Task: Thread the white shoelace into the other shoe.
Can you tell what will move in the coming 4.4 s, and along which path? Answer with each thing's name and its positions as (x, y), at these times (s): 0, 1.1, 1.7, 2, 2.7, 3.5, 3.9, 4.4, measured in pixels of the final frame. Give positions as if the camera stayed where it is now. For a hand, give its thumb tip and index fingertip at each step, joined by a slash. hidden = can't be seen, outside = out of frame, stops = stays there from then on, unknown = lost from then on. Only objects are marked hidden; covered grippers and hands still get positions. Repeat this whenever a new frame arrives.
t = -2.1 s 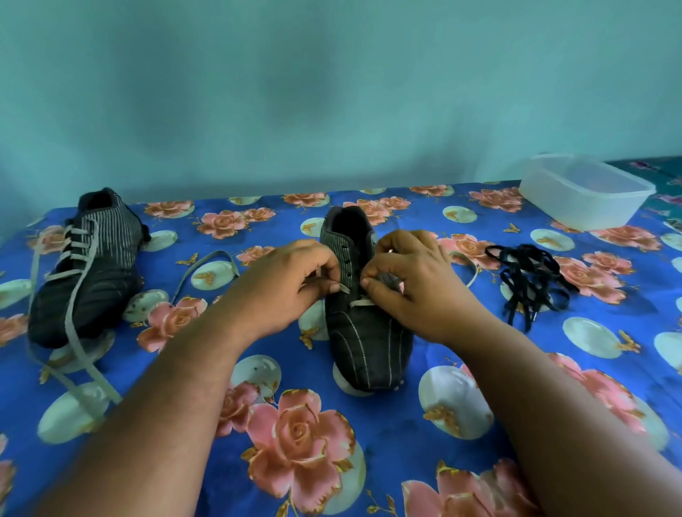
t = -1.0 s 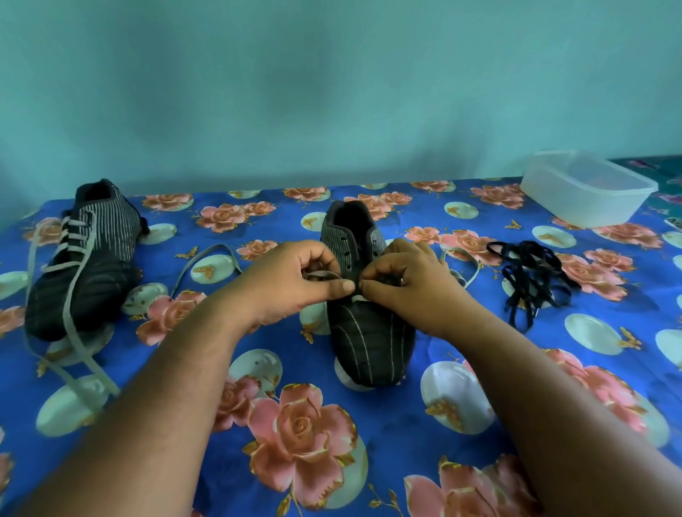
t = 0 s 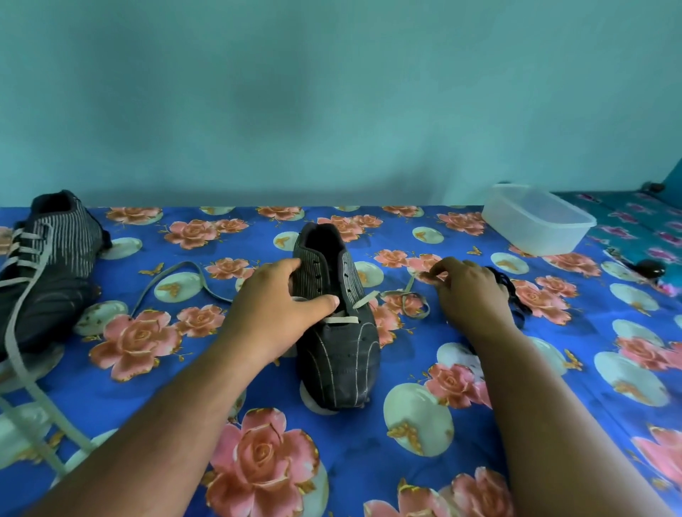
black shoe with striped sides: (335, 325) (342, 332) stops
white shoelace: (346, 319) (347, 324) (348, 327) (348, 327) (325, 291) (329, 294) (349, 303) (327, 294)
left hand: (335, 293)/(304, 255) (348, 302)/(333, 266) (331, 289)/(329, 286) (329, 284)/(329, 286) (264, 258)/(269, 270) (262, 260)/(256, 270) (325, 285)/(319, 290) (248, 264)/(236, 271)
right hand: (443, 282)/(432, 273) (352, 296)/(351, 294) (340, 295)/(335, 291) (343, 290)/(337, 286) (360, 285)/(356, 261) stops

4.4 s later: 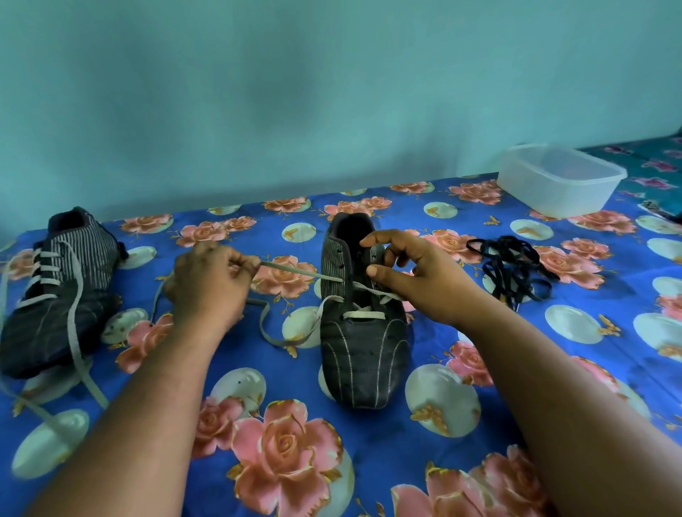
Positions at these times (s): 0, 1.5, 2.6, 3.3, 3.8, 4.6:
white shoelace: (339, 281) (342, 299) (350, 294) (348, 299) (339, 294) (337, 296)
left hand: (256, 260)/(246, 268) (332, 277)/(329, 279) (328, 270)/(331, 285) (335, 272)/(335, 287) (318, 271)/(324, 283) (264, 280)/(278, 266)
right hand: (370, 270)/(364, 244) (356, 285)/(354, 284) (372, 282)/(378, 277) (348, 274)/(342, 284) (358, 288)/(361, 269) (388, 288)/(392, 264)

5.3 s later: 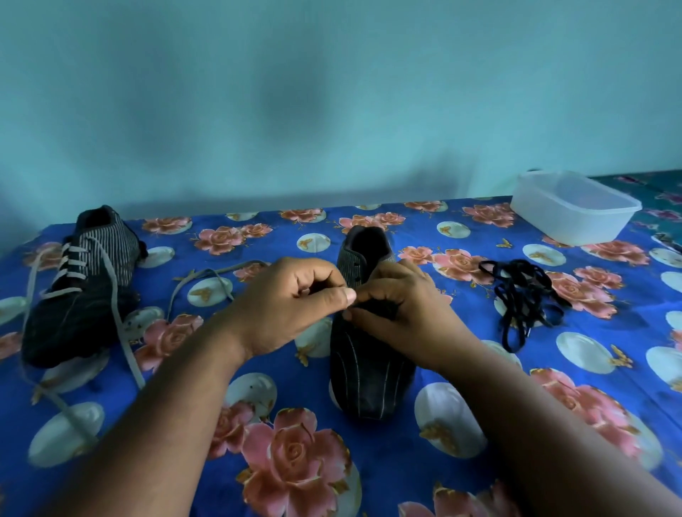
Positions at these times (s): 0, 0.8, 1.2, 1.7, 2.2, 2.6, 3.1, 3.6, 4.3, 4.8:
white shoelace: (351, 302) (388, 292) (391, 301) (384, 295) (381, 294) (375, 269) (391, 298) (357, 247) (390, 289) (391, 291)
left hand: (352, 292)/(349, 308) (374, 316)/(363, 311) (371, 296)/(366, 298) (372, 287)/(364, 301) (376, 274)/(377, 252) (346, 267)/(336, 276) (382, 277)/(384, 255) (278, 247)/(280, 266) (385, 283)/(379, 270) (388, 283)/(387, 281)
right hand: (348, 309)/(345, 301) (496, 221)/(487, 232) (448, 248)/(474, 260) (402, 286)/(400, 292) (396, 287)/(400, 297) (414, 262)/(413, 283) (410, 265)/(409, 289) (443, 236)/(432, 261) (402, 282)/(401, 294) (399, 276)/(393, 285)

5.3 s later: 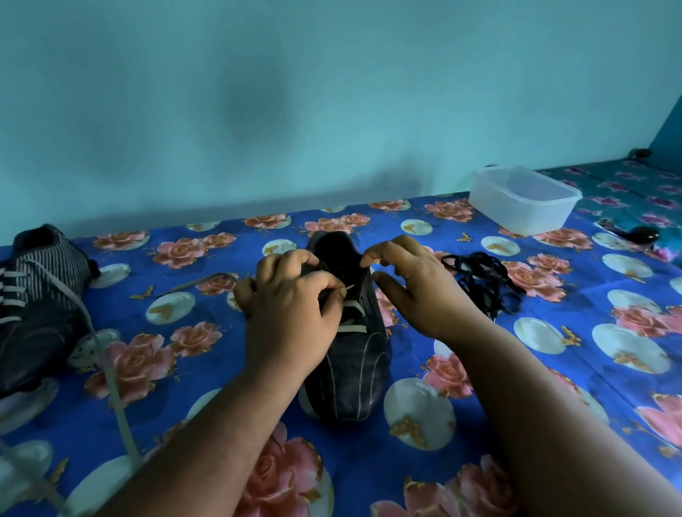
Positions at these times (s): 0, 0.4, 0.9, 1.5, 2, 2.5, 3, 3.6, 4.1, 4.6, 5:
left hand: (337, 295)/(336, 292) (340, 304)/(342, 302) (349, 297)/(346, 286) (349, 311)/(316, 252) (343, 313)/(311, 254) (344, 314)/(312, 254) (343, 315)/(311, 253) (333, 311)/(311, 299) (301, 290)/(303, 303) (334, 308)/(319, 296) (329, 312)/(320, 303)
right hand: (376, 275)/(363, 261) (369, 278)/(359, 264) (368, 300)/(368, 297) (440, 249)/(444, 256) (402, 258)/(406, 266) (367, 292)/(373, 293) (373, 293)/(377, 296) (369, 291)/(369, 285) (378, 284)/(380, 286) (374, 284)/(371, 285) (381, 277)/(381, 282)

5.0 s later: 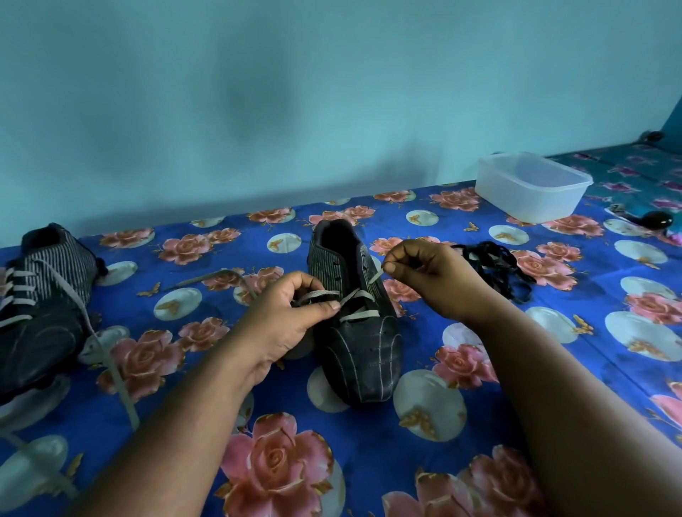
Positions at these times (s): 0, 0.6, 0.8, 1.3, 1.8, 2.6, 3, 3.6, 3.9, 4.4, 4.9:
left hand: (336, 305)/(326, 296) (338, 286)/(322, 272) (354, 294)/(339, 293) (346, 296)/(339, 288) (344, 299)/(341, 296) (353, 286)/(348, 271) (345, 289)/(339, 276) (345, 281)/(347, 290) (354, 288)/(353, 289) (352, 288)/(342, 291) (346, 282)/(341, 291)
right hand: (387, 268)/(387, 274) (383, 268)/(377, 255) (361, 283)/(353, 272) (353, 289)/(350, 284) (355, 292)/(354, 288) (369, 277)/(364, 264) (381, 270)/(368, 254) (374, 274)/(365, 260) (377, 281)/(372, 280) (372, 280)/(368, 278) (373, 275)/(377, 283)

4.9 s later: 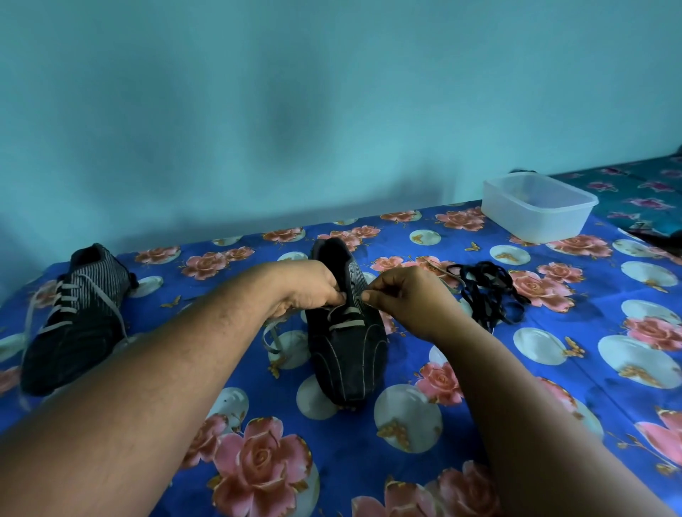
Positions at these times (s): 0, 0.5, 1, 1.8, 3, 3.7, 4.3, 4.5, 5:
white shoelace: (348, 310) (348, 311) (349, 312) (351, 306) (344, 305) (364, 303) (363, 301) (366, 306) (349, 307)
left hand: (339, 299)/(336, 307) (343, 300)/(340, 304) (345, 306)/(342, 309) (341, 299)/(342, 295) (273, 305)/(269, 304) (345, 289)/(319, 274) (340, 287)/(315, 277) (338, 289)/(319, 290) (340, 294)/(321, 290)
right hand: (364, 293)/(369, 300) (358, 290)/(377, 307) (367, 305)/(368, 302) (373, 292)/(371, 289) (435, 249)/(435, 262) (432, 280)/(422, 281) (419, 279)/(423, 275) (402, 270)/(422, 278) (370, 267)/(361, 264)

